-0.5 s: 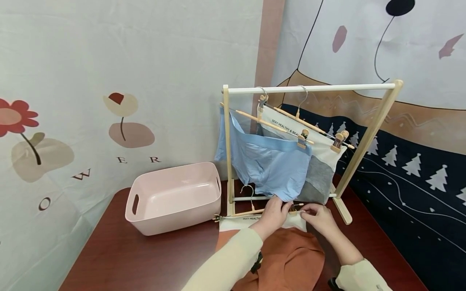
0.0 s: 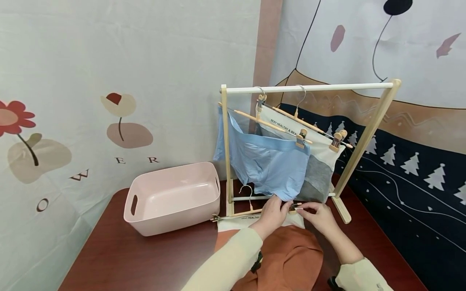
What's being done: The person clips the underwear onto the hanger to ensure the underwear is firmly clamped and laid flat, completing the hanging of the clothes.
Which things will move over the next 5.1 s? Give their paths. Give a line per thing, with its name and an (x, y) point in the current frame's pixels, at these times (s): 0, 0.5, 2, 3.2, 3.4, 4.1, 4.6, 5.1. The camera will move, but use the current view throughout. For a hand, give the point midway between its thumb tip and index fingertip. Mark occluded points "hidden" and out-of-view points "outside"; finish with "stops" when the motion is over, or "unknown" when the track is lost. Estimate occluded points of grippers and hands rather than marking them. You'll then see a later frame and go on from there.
rust-orange underwear on a wooden clip hanger: (280, 247) (280, 246) (263, 246) (263, 247) (262, 247) (258, 246) (257, 248) (255, 248)
left hand: (284, 204) (286, 205) (223, 222) (227, 216) (227, 216) (225, 192) (220, 155) (220, 156)
right hand: (292, 209) (289, 210) (286, 213) (283, 215) (283, 215) (260, 212) (250, 209) (249, 213)

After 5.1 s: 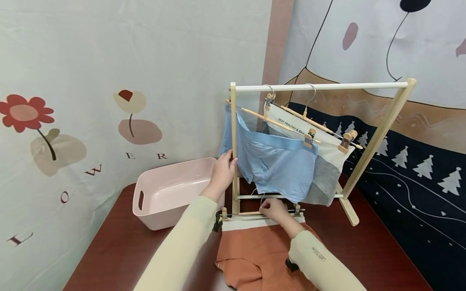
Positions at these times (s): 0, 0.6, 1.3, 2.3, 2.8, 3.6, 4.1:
rust-orange underwear on a wooden clip hanger: (260, 247) (263, 247) (329, 248) (382, 220) (386, 210) (377, 188) (367, 163)
right hand: (255, 212) (261, 216) (327, 217) (380, 174) (386, 172) (363, 142) (344, 98)

